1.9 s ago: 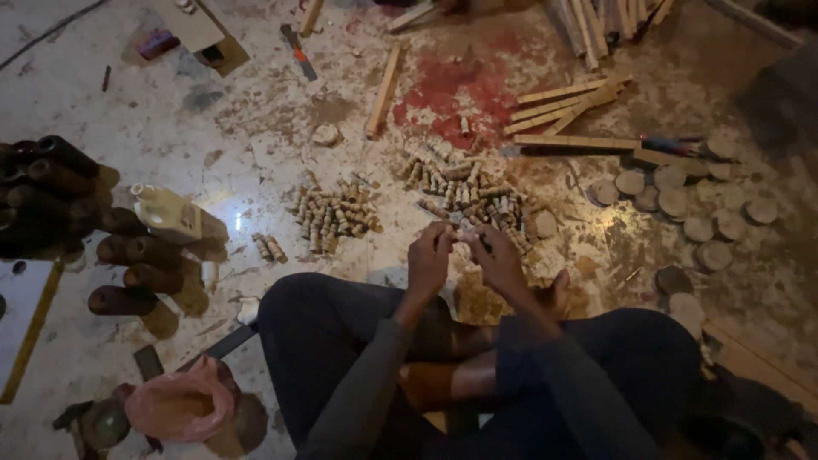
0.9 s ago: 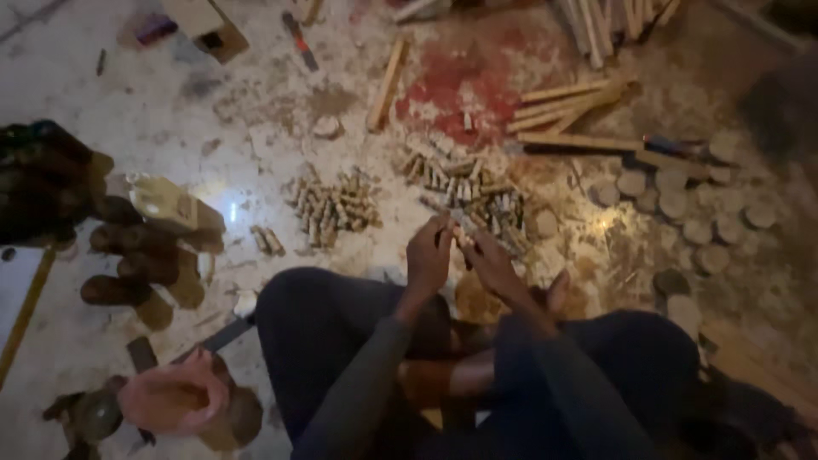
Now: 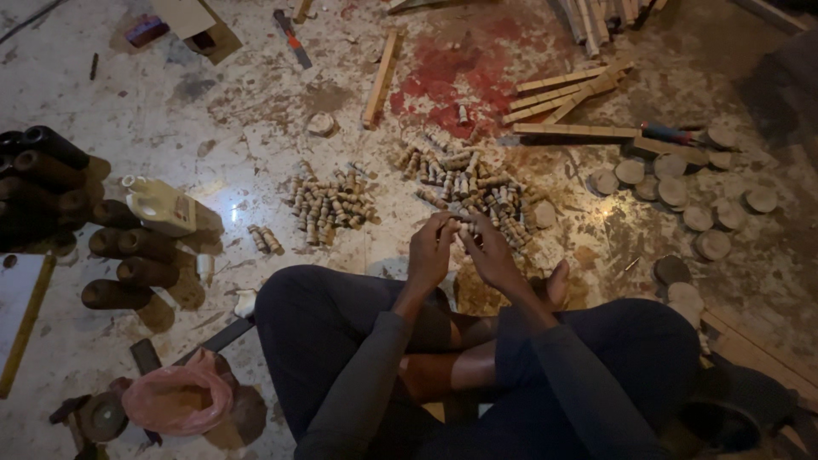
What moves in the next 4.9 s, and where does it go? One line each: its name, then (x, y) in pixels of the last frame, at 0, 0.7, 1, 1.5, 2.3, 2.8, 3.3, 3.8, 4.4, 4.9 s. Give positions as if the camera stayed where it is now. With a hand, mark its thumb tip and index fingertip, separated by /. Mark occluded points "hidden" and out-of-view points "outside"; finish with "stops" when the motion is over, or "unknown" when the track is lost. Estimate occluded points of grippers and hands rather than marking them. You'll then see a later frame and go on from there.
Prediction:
folded piece of sandpaper: (451, 222) (451, 225) (443, 223) (438, 219) (428, 208) (436, 215) (449, 217) (454, 225) stops
left hand: (453, 222)/(453, 215) (449, 221)/(452, 214) (440, 218)/(443, 215) (436, 216)/(443, 214) (423, 209)/(430, 199) (440, 216)/(440, 202) (448, 221)/(448, 211) (450, 222)/(457, 215) stops
right hand: (462, 231)/(462, 218) (462, 228)/(455, 228) (454, 238)/(466, 221) (459, 235)/(464, 225) (471, 221)/(468, 213) (462, 231)/(463, 222) (464, 228)/(467, 220) (467, 225)/(473, 219) (466, 241)/(468, 238) (465, 234)/(473, 226)

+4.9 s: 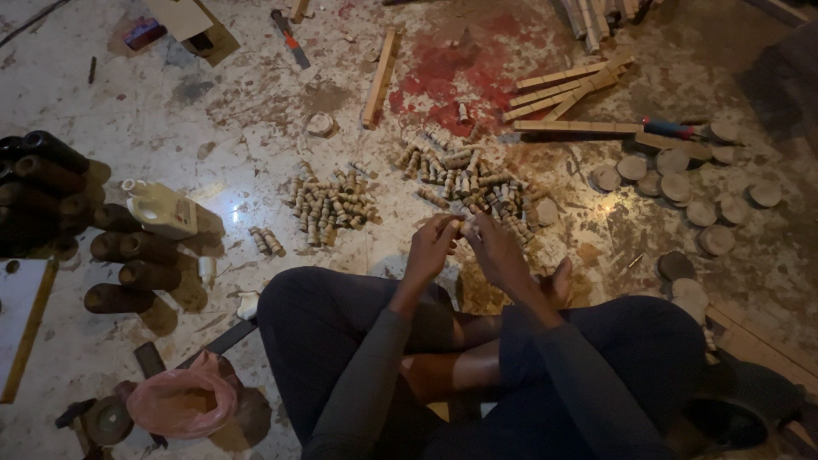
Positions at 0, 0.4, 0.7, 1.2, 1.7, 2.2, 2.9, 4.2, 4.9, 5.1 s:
folded piece of sandpaper: (456, 225) (452, 223) (446, 222) (441, 220) (441, 222) (441, 219) (442, 215) (439, 214) (453, 220) (460, 218)
left hand: (452, 223)/(460, 218) (453, 218)/(453, 216) (444, 217)/(445, 218) (440, 213)/(442, 214) (444, 216)/(447, 216) (441, 217)/(444, 213) (442, 210)/(442, 207) (437, 216)/(443, 210) (450, 221)/(452, 213) (457, 225)/(461, 211)
right hand: (467, 233)/(474, 225) (461, 227)/(462, 227) (460, 235)/(465, 238) (461, 233)/(471, 231) (466, 230)/(469, 235) (462, 231)/(470, 240) (465, 231)/(467, 227) (462, 234)/(465, 223) (469, 232)/(466, 233) (484, 225)/(469, 229)

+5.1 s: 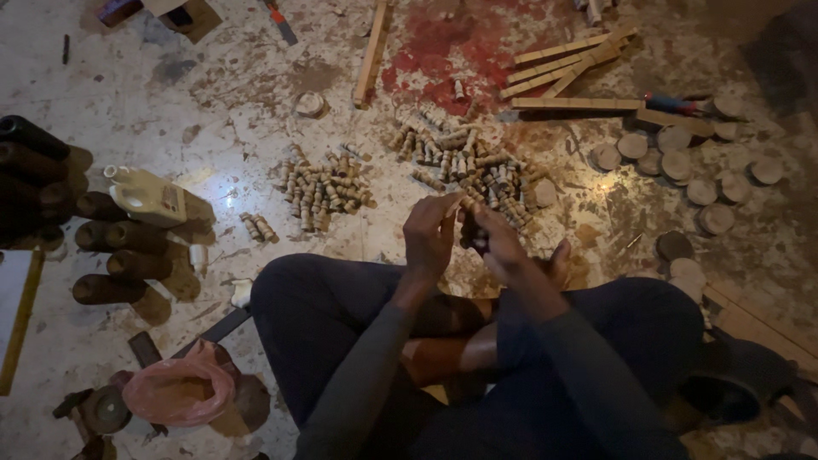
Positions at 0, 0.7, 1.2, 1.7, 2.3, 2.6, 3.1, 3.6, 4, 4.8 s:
small turned wooden piece: (467, 203) (482, 191) (467, 199) (467, 203) (464, 212) stops
folded piece of sandpaper: (456, 201) (444, 199) (441, 200) (457, 208) (458, 218) (457, 215) (454, 216) (456, 215) (455, 212) (447, 206)
left hand: (453, 207)/(457, 194) (443, 197)/(439, 187) (443, 198)/(435, 180) (455, 212)/(458, 198) (455, 223)/(459, 201) (452, 220)/(456, 198) (450, 223)/(457, 201) (452, 220)/(457, 201) (450, 217)/(454, 198) (438, 215)/(442, 196)
right hand: (480, 207)/(465, 211) (483, 198)/(483, 182) (472, 212)/(473, 197) (468, 210)/(473, 201) (467, 209)/(466, 219) (467, 207)/(469, 217) (463, 214)/(465, 218) (462, 214)/(466, 215) (463, 208)/(467, 217) (461, 211)/(468, 206)

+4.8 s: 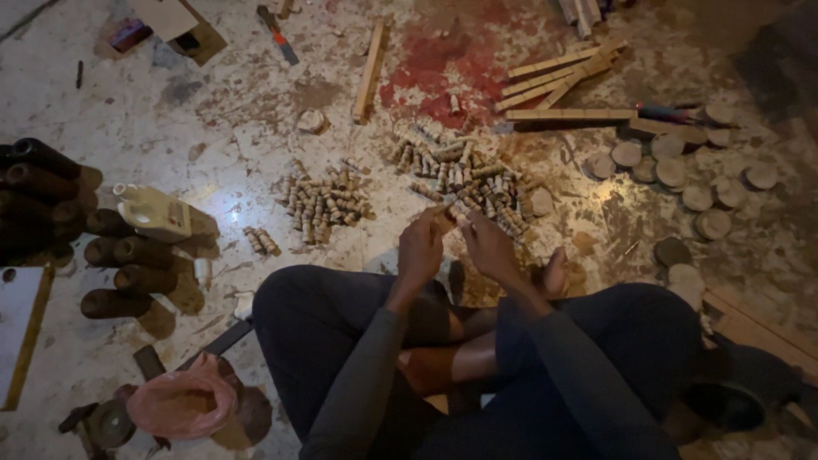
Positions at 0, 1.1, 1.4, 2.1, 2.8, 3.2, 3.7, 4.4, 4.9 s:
left hand: (437, 226)/(441, 208) (437, 214)/(439, 193) (434, 215)/(430, 191) (436, 217)/(441, 200) (445, 223)/(447, 205) (439, 226)/(449, 206) (444, 224)/(451, 208) (425, 228)/(434, 204) (434, 214)/(433, 199)
right hand: (460, 222)/(467, 216) (453, 225)/(456, 225) (451, 231)/(453, 227) (455, 224)/(457, 225) (463, 225)/(469, 220) (465, 221)/(471, 222) (457, 224)/(462, 212) (459, 219)/(457, 218) (463, 223)/(468, 212)

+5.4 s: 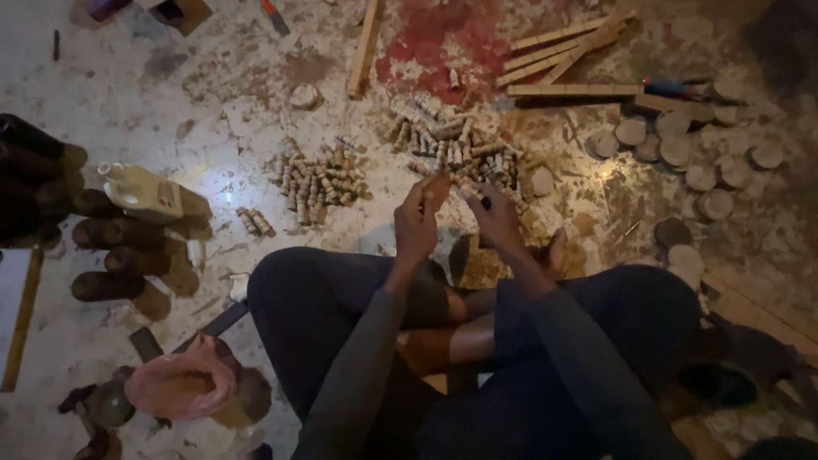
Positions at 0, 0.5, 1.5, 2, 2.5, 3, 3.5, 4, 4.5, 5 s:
small turned wooden piece: (468, 189) (475, 179) (465, 204) (453, 202) (462, 200) (460, 193) (452, 199) (458, 190) (455, 194) (453, 198)
folded piece of sandpaper: (436, 188) (457, 191) (459, 205) (447, 207) (455, 204) (453, 197) (445, 204) (435, 188) (438, 189) (439, 196)
left hand: (430, 198)/(433, 182) (446, 206)/(455, 188) (449, 215)/(461, 197) (444, 209)/(450, 197) (447, 215)/(456, 190) (448, 209)/(454, 190) (438, 214)/(444, 190) (424, 205)/(429, 180) (433, 186)/(442, 175) (439, 185)/(446, 198)
right hand: (466, 192)/(470, 184) (465, 192)/(470, 183) (469, 197)/(464, 206) (455, 203)/(458, 203) (458, 195)/(456, 202) (459, 193)/(461, 199) (451, 201)/(454, 195) (456, 200)/(459, 182) (463, 197)/(464, 208) (458, 204)/(458, 206)

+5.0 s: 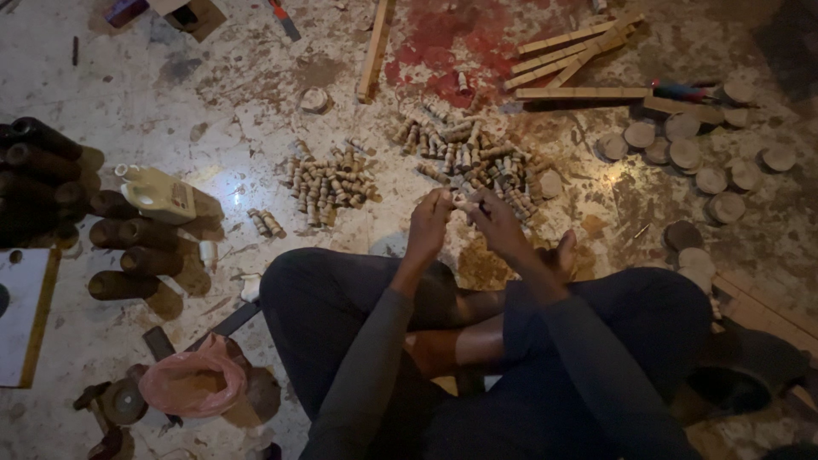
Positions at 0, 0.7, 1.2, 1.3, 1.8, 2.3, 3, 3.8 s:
small turned wooden piece: (461, 201) (458, 203) (455, 204) (426, 192) (368, 159) stops
folded piece of sandpaper: (447, 198) (425, 195) (439, 205) (419, 204) (441, 204) (468, 227) (435, 201) (438, 195)
small turned wooden piece: (433, 172) (433, 172) (433, 172) (433, 172) (433, 172) (433, 172) (433, 172) (471, 200)
left hand: (447, 188)/(454, 201) (427, 191)/(429, 183) (449, 193)/(453, 200) (418, 178)/(429, 181) (456, 196)/(455, 182) (478, 230)/(480, 229) (439, 198)/(440, 190) (440, 197)/(441, 184)
right hand: (466, 206)/(466, 209) (464, 208)/(466, 202) (458, 214)/(462, 217) (462, 208)/(465, 206) (493, 191)/(500, 186) (487, 210)/(493, 188) (426, 193)/(426, 169) (470, 208)/(469, 194)

